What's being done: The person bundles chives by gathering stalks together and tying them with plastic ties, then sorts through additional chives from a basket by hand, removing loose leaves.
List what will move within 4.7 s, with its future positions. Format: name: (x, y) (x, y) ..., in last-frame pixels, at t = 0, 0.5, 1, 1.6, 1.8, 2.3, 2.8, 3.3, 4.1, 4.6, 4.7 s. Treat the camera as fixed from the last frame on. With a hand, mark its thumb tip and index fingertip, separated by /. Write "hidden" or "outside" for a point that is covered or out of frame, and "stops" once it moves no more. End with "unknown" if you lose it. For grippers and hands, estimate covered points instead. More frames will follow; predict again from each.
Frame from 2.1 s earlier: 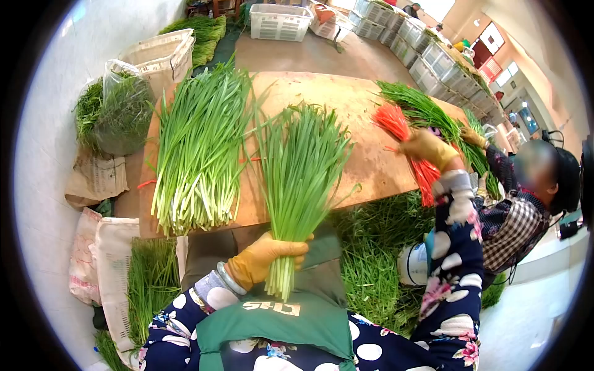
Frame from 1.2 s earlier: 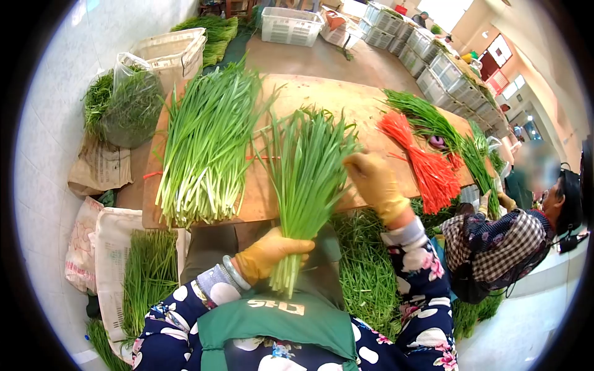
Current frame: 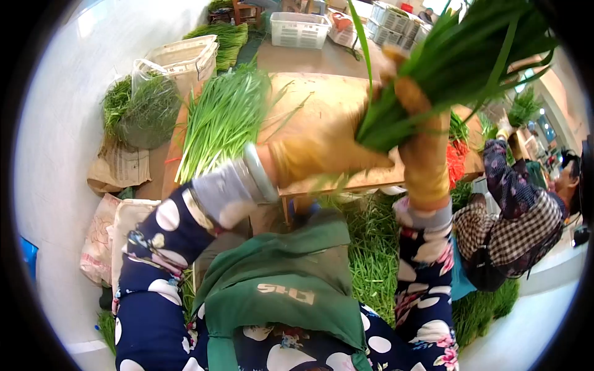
small bunch of chives: (445, 70) (388, 68) (242, 122) (227, 137) (226, 138) hidden hidden hidden hidden hidden hidden
large bundle of chives: (223, 121) (223, 121) (223, 121) (219, 137) stops
loose chive leaf: hidden hidden hidden (286, 114) (286, 114) (286, 114) (286, 114) (288, 130) (340, 148) hidden hidden
left hand: (391, 168)/(395, 136) (359, 134)/(368, 116) (278, 82)/(277, 77) (244, 129)/(227, 93) (250, 149)/(239, 103) (248, 147)/(239, 106) unknown
right hand: (398, 84)/(397, 56) (355, 91)/(352, 84) (269, 44)/(261, 52) (246, 87)/(254, 90) (248, 88)/(261, 92) (218, 245)/(212, 240) (225, 233)/(226, 242) (256, 169)/(261, 167) (349, 199)/(353, 200) (275, 159)/(275, 154) (269, 150)/(272, 148)

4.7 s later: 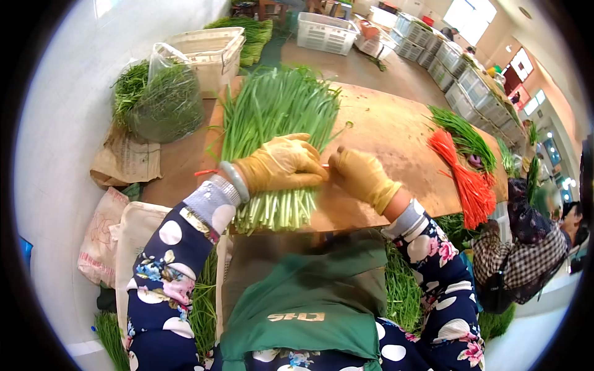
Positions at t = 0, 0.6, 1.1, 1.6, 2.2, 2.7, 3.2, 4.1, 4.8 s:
large bundle of chives: (278, 144) (271, 145) (267, 153) (271, 156) (267, 162) stops
red plastic tie: (325, 166) (331, 166) (333, 187) (332, 164) (330, 168) (326, 170) stops
left hand: (316, 184)/(319, 181) (318, 182)/(315, 177) (323, 192)/(330, 176) (321, 160)/(327, 161) (198, 117)/(209, 106) (203, 187)/(202, 181) (205, 174)/(209, 174) (204, 170)/(205, 170) (205, 189)/(207, 177)
right hand: (333, 169)/(336, 166) (341, 176)/(340, 168) (349, 193)/(353, 188) (340, 167)/(332, 166) (326, 179)/(324, 173) stops

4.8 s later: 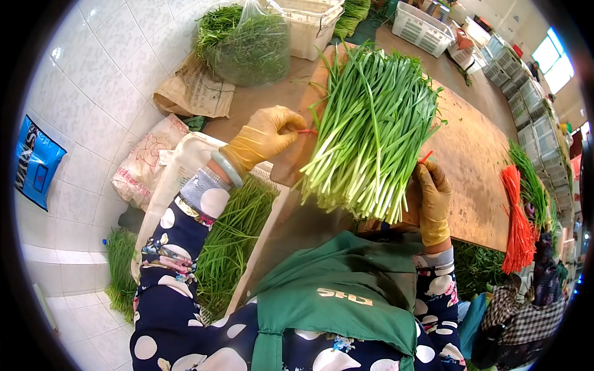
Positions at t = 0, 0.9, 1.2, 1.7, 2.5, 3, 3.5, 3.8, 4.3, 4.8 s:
large bundle of chives: (371, 132) (371, 132) (371, 132) (384, 136) (365, 135) (367, 139) (369, 142) (366, 142) stops
red plastic tie: (422, 160) (423, 159) (423, 159) (410, 147) (328, 121) (330, 130) stops
left hand: (296, 136)/(302, 125) (319, 109)/(322, 116) (310, 110)/(318, 114) (368, 110)/(372, 111) (336, 132)/(344, 130) (316, 123)/(325, 124) (321, 130)/(328, 124) (321, 126)/(324, 122) (318, 120)/(324, 121) (326, 130)/(326, 124)
right hand: (420, 171)/(420, 163) (420, 170)/(418, 164) (420, 170)/(418, 164) (417, 153)/(416, 147) (340, 124)/(341, 125) (343, 135)/(344, 135) (347, 138)/(346, 134) (344, 137)/(344, 133) (340, 137)/(345, 135) (336, 134)/(346, 135)

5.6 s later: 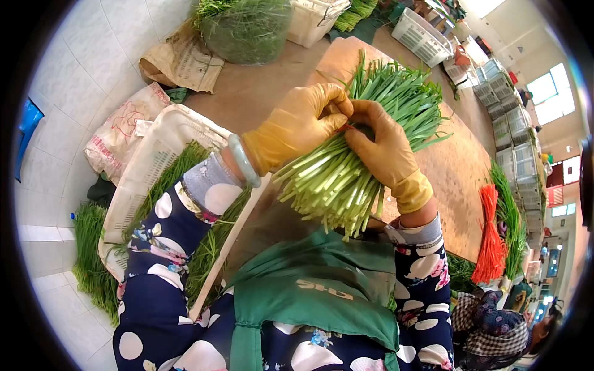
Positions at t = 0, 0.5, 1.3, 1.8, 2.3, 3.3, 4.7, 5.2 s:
large bundle of chives: (364, 141) (375, 148) (408, 122) (402, 130) (429, 129) (470, 95) (438, 157) (414, 145)
red plastic tie: (345, 126) (358, 139) (381, 152) (396, 162) (397, 169) (430, 195) (426, 137) (402, 178)
left hand: (342, 119)/(346, 110) (364, 132)/(357, 111) (351, 165)/(356, 93) (370, 158)/(353, 88) (435, 159)/(425, 139) (425, 171)/(432, 147) (372, 199)/(388, 131) (355, 175)/(374, 108)
right hand: (347, 132)/(346, 112) (366, 143)/(364, 135) (373, 145)/(376, 135) (428, 177)/(417, 172) (409, 151)/(399, 134) (467, 175)/(470, 135) (424, 142)/(415, 143) (388, 228)/(385, 221)

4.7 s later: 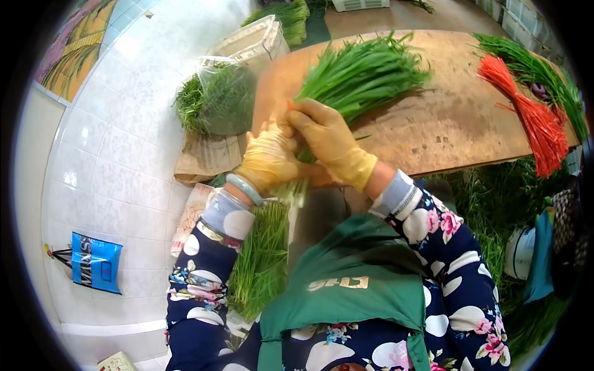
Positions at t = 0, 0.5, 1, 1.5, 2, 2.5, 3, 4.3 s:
large bundle of chives: (343, 97) (341, 103) (365, 97) (542, 231) outside outside outside hidden
red plastic tie: (291, 106) (310, 147) (301, 158) (484, 243) outside outside (317, 366) hidden
left hand: (319, 175)/(298, 118) (304, 166)/(283, 110) (295, 166)/(280, 97) (424, 232)/(460, 163) (450, 167)/(478, 160) (455, 168)/(479, 159) (452, 159)/(481, 156) (256, 274)/(251, 261)
right hand: (292, 111)/(287, 118) (329, 192)/(326, 187) (339, 135)/(313, 148) (520, 269)/(527, 245) outside outside outside (519, 245)/(517, 239)

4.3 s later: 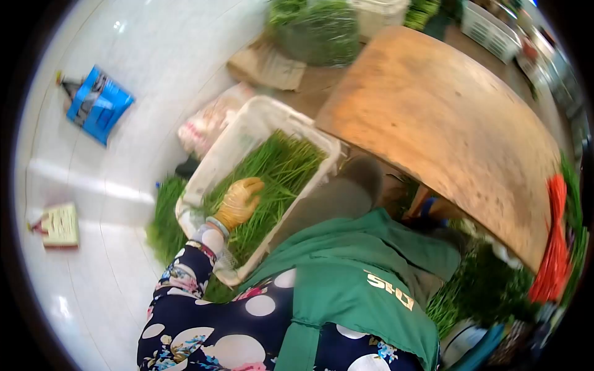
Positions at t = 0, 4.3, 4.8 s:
left hand: (257, 200)/(262, 185) (245, 237)/(230, 215) (222, 223)/(219, 203)

